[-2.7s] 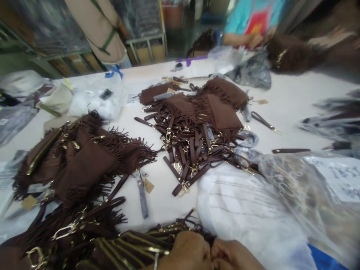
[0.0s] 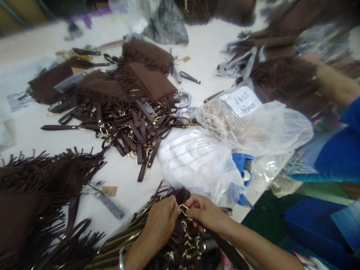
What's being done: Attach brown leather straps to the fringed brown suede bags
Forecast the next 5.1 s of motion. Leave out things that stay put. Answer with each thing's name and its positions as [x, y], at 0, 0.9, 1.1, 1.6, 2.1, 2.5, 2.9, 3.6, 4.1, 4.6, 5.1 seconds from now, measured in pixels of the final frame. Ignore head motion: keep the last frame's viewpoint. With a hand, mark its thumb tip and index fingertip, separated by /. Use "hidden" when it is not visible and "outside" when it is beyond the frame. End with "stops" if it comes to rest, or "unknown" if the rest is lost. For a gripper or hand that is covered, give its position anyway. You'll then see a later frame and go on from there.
brown leather strap with gold clasp: [222, 244] [214, 198] [212, 199] hidden hidden hidden hidden hidden hidden hidden hidden
brown leather strap with gold clasp: [154, 153] [154, 153] [154, 153] [154, 153] [153, 152] [164, 156] [177, 192] [181, 204] [181, 206] [203, 214] [198, 189]
left hand: [176, 208]/[177, 213] [169, 246]/[179, 226] [172, 246]/[179, 229] [161, 214]/[166, 201] [163, 211]/[166, 212] [161, 210]/[166, 209] [159, 208]/[165, 211] [161, 206]/[164, 211] [161, 206]/[164, 211] [162, 207]/[165, 213] [165, 211]/[169, 216]
right hand: [189, 214]/[187, 209] [181, 208]/[171, 204] [174, 205]/[164, 201] [170, 204]/[170, 207] [155, 172]/[148, 172] [148, 172]/[148, 174] [171, 196]/[169, 199] [170, 200]/[176, 212] [172, 200]/[174, 212] [174, 207]/[176, 214] [183, 202]/[181, 205]

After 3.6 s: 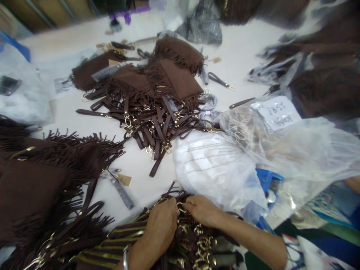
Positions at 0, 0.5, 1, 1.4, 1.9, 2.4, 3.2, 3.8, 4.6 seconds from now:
brown leather strap with gold clasp: [194, 211] [193, 213] [217, 227] [214, 199] hidden hidden hidden hidden hidden
brown leather strap with gold clasp: hidden hidden hidden hidden hidden hidden [132, 176] [174, 192] [205, 215]
left hand: [174, 208]/[176, 214] [174, 208]/[176, 214] [175, 209]/[177, 216] [179, 214]/[181, 220] [172, 218]/[177, 221] [168, 210]/[172, 208] [171, 209]/[174, 208] [166, 207]/[170, 210] [168, 205]/[169, 211]
right hand: [184, 204]/[188, 218] [185, 204]/[185, 217] [186, 212]/[188, 220] [197, 210]/[194, 212] [178, 202]/[173, 201] [173, 193]/[168, 199] [134, 179]/[129, 176] [173, 192]/[178, 199] [177, 208]/[181, 214]

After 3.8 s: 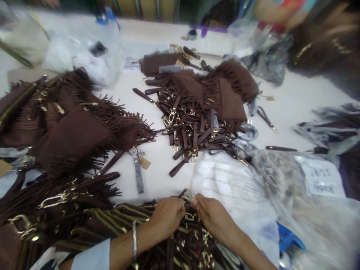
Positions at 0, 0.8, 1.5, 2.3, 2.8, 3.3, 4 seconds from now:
brown leather strap with gold clasp: [194, 202] [218, 241] [209, 223] hidden hidden hidden hidden
brown leather strap with gold clasp: [178, 167] [178, 167] [178, 167] [178, 167] [178, 167] [178, 167] [173, 177]
left hand: [180, 211]/[182, 216] [183, 210]/[182, 217] [177, 226]/[185, 224] [179, 224]/[186, 228] [180, 210]/[184, 207] [181, 209]/[185, 211] [181, 212]/[182, 212]
right hand: [194, 202]/[195, 211] [190, 218]/[193, 226] [197, 215]/[193, 211] [199, 229]/[193, 232] [194, 219]/[186, 211] [192, 194]/[185, 194] [180, 183]/[177, 185]

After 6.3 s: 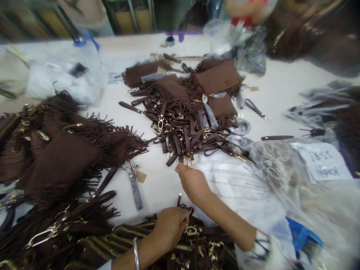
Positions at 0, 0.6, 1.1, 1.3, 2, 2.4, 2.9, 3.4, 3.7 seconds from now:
brown leather strap with gold clasp: [181, 160] [171, 164] [182, 191] [223, 221] [232, 258] [237, 256] hidden hidden hidden
left hand: [183, 224]/[186, 228] [182, 225]/[186, 226] [183, 222]/[186, 226] [183, 221]/[185, 225] [182, 220]/[183, 225] [185, 222]/[187, 225] [176, 240]/[182, 229] [179, 218]/[180, 219] [177, 220]/[179, 218]
right hand: [180, 173]/[179, 172] [168, 171]/[164, 164] [174, 175]/[172, 177] [193, 189]/[193, 201] [194, 221]/[196, 238] [202, 228]/[203, 234] [202, 235]/[192, 230] [193, 225]/[189, 226] [188, 215]/[189, 221]

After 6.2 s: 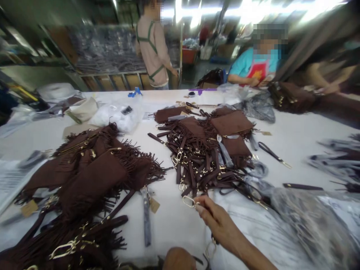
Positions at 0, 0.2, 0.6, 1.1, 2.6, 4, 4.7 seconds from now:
brown leather strap with gold clasp: [207, 214] [211, 238] [210, 225] [214, 199] outside outside hidden
brown leather strap with gold clasp: [213, 244] outside [204, 242] [195, 206] [199, 210] stops
right hand: [199, 205]/[196, 206] [198, 220]/[200, 226] [209, 212]/[208, 217] [213, 189]/[210, 192] outside outside/[200, 268] [200, 250]/[196, 251]

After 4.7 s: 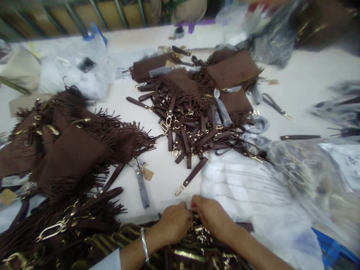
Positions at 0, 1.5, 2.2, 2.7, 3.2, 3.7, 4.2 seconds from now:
brown leather strap with gold clasp: [194, 173] [233, 226] [232, 227] [239, 227] hidden hidden hidden
left hand: [190, 221]/[190, 224] [190, 220]/[190, 224] [190, 220]/[190, 225] [191, 230]/[192, 233] [193, 221]/[191, 229] [190, 221]/[195, 222] [192, 220]/[194, 223]
right hand: [197, 206]/[193, 207] [205, 223]/[202, 228] [207, 228]/[204, 234] [208, 232]/[206, 239] unknown

